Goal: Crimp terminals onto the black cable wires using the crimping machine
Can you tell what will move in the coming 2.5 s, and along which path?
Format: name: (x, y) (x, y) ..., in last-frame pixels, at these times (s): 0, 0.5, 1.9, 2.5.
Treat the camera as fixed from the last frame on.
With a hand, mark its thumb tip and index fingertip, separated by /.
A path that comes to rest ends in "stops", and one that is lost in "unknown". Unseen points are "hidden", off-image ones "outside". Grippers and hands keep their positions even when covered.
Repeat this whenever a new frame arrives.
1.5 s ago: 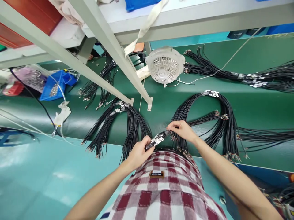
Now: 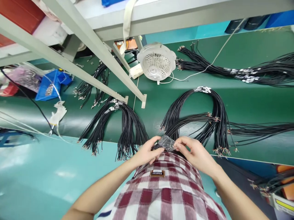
black cable bundle with terminals: (165, 142) (171, 147) (185, 137) (166, 152)
left hand: (165, 148)/(164, 143) (171, 143)/(174, 157) (185, 156)/(183, 150) (146, 185)/(164, 162)
right hand: (177, 143)/(175, 148) (187, 139)/(183, 140) unknown

